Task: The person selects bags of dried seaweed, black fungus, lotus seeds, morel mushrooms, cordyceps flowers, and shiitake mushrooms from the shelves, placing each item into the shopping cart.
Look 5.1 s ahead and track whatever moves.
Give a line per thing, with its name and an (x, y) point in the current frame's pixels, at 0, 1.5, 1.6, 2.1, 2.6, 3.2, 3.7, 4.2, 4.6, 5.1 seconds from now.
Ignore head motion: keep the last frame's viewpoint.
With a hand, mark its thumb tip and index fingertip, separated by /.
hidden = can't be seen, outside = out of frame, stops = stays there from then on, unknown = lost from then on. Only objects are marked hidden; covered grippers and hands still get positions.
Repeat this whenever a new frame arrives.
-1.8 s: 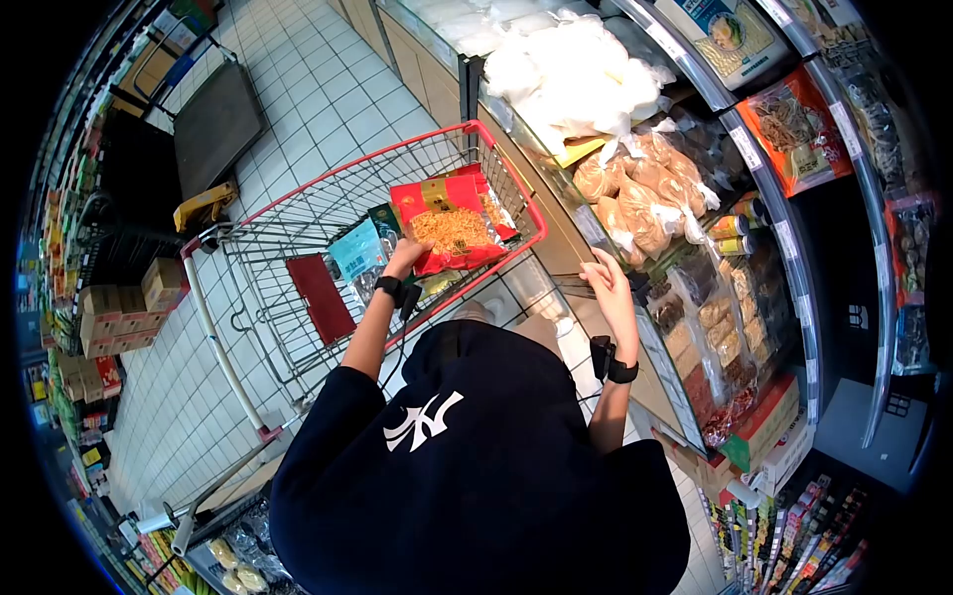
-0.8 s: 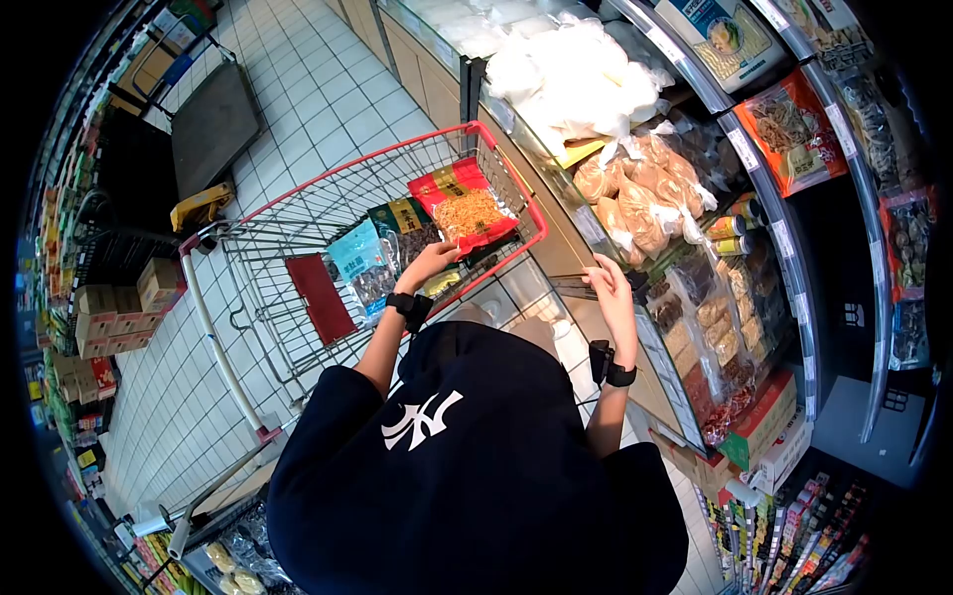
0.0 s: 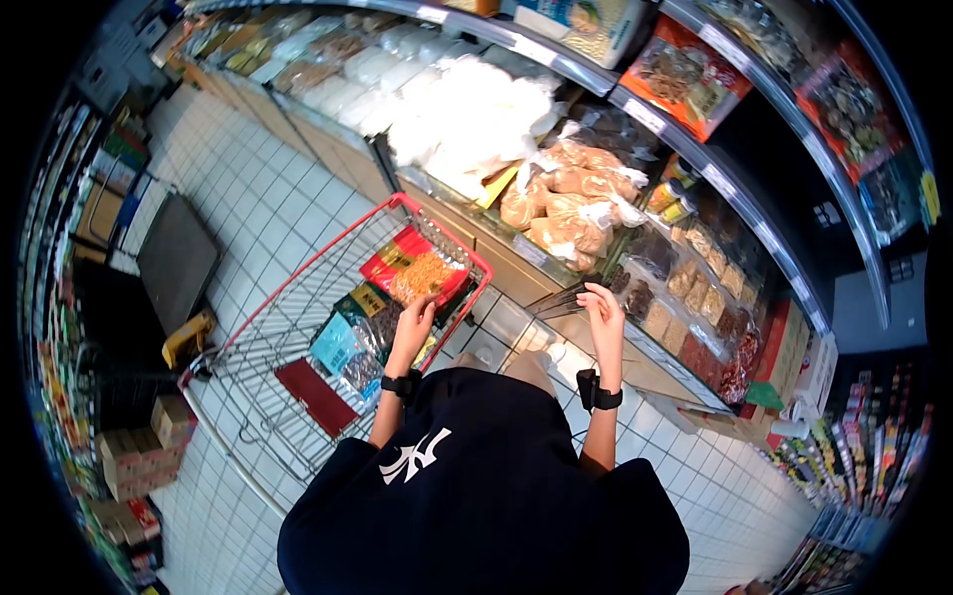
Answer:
left hand: (431, 301)/(434, 293) (564, 262)/(568, 252) (575, 248)/(579, 237) (655, 200)/(656, 193) (736, 185)/(736, 178) (788, 150)/(788, 137) (834, 119)/(818, 75) (825, 111)/(806, 83) (816, 99)/(806, 84) (819, 85)/(815, 80)
right hand: (590, 292)/(586, 282) (686, 326)/(682, 317) (698, 319)/(695, 310) (746, 311)/(743, 303) (800, 301)/(798, 293) (842, 258)/(841, 247) (873, 181)/(877, 174) (864, 167)/(860, 163) stops

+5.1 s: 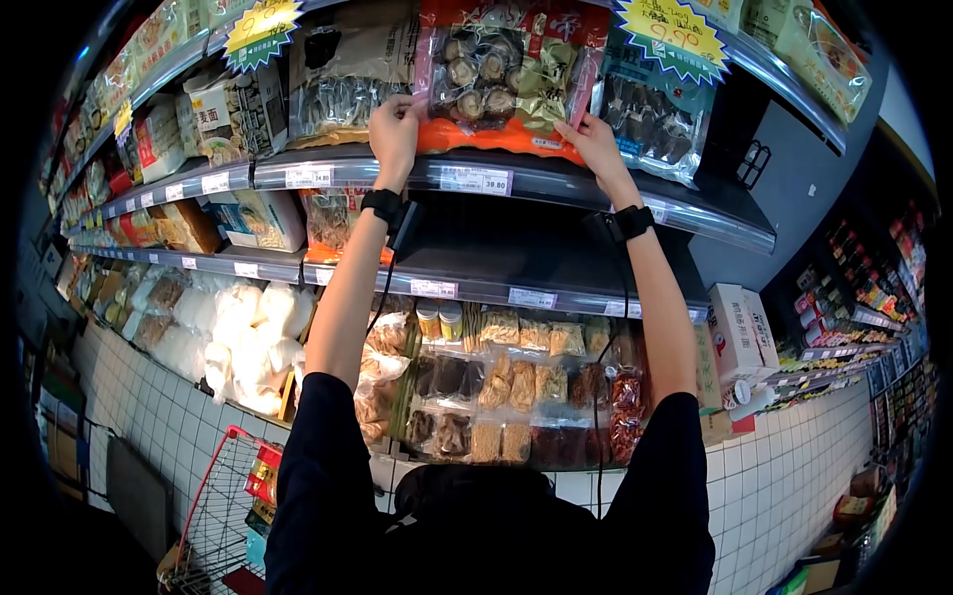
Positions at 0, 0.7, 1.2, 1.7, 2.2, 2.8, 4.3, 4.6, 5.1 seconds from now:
orange bag of shiitake mushrooms: (506, 76) (503, 75) (497, 81) (459, 176) (435, 247) (368, 291) (190, 512) (206, 536) (236, 541)
left hand: (422, 98)/(419, 99) (416, 94)/(417, 95) (404, 97)/(406, 99) (403, 221)/(393, 204) (386, 303)/(370, 271) (348, 364)/(324, 320) (216, 541)/(208, 534) (229, 556)/(220, 551) (253, 557)/(249, 554)
right hand: (557, 119)/(559, 115) (557, 116)/(557, 115) (579, 117)/(572, 118) (547, 222)/(540, 216) (500, 302)/(501, 274) (448, 333)/(450, 310) (253, 471)/(250, 458) (262, 469)/(261, 460) (278, 475)/(278, 468)

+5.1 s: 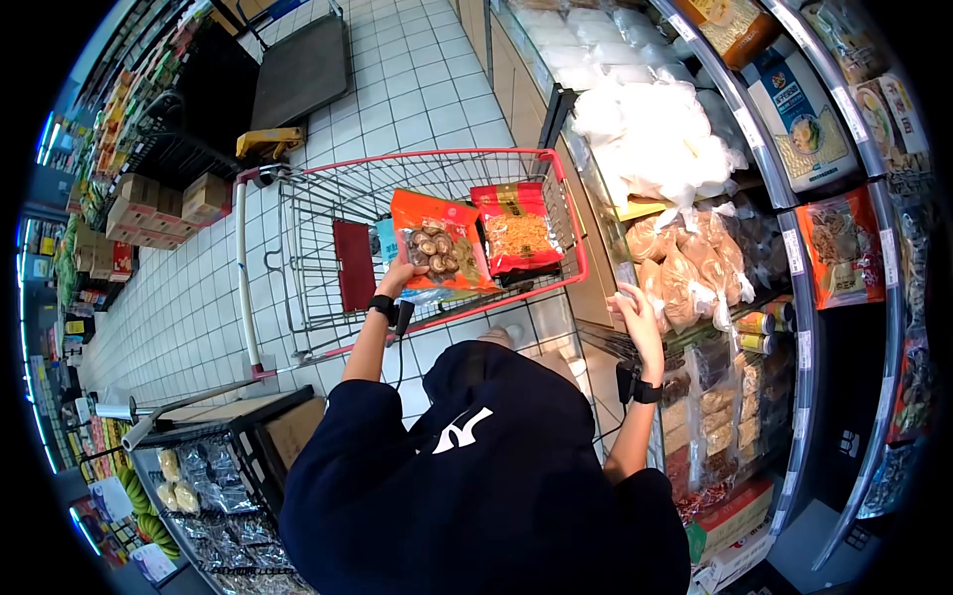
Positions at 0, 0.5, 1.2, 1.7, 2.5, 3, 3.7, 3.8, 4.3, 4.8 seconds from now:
red bag of cordyceps flowers: (517, 228) (517, 228) (511, 223) (459, 232) stops
orange bag of shiitake mushrooms: (441, 242) (436, 250) (414, 246) stops
left hand: (427, 263)/(420, 251) (431, 261)/(425, 251) (508, 238)/(496, 247) (446, 259)/(436, 264) (459, 299)/(457, 283) (463, 318)/(462, 309) (466, 305)/(461, 293) (465, 304)/(463, 293) (561, 328)/(562, 314) (586, 354)/(587, 337)
right hand: (619, 293)/(617, 281) (589, 300)/(591, 289) (554, 298)/(554, 291) (529, 278)/(528, 272) (525, 282)/(524, 278) (534, 283)/(535, 276) (627, 367)/(629, 359) (636, 377)/(637, 370) (665, 406)/(669, 398) (686, 450)/(691, 444)

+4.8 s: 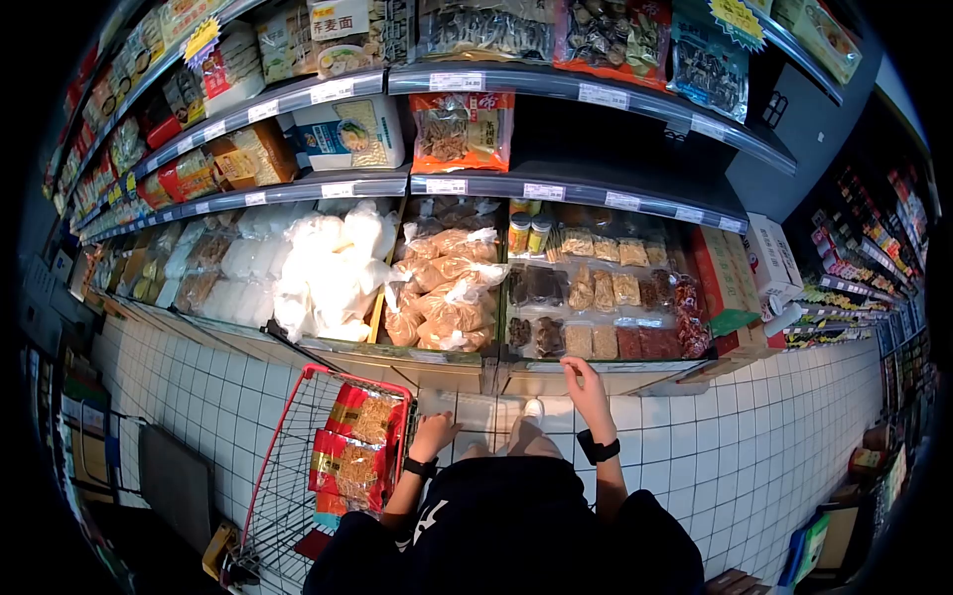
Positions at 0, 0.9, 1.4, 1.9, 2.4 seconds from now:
left hand: (460, 423)/(449, 415) (411, 304)/(410, 304) (512, 111)/(510, 107) (562, 54)/(546, 44) (497, 47)/(480, 35)
right hand: (568, 365)/(566, 357) (644, 271)/(642, 264) (692, 130)/(688, 118) (670, 63)/(667, 59) (635, 60)/(627, 50)

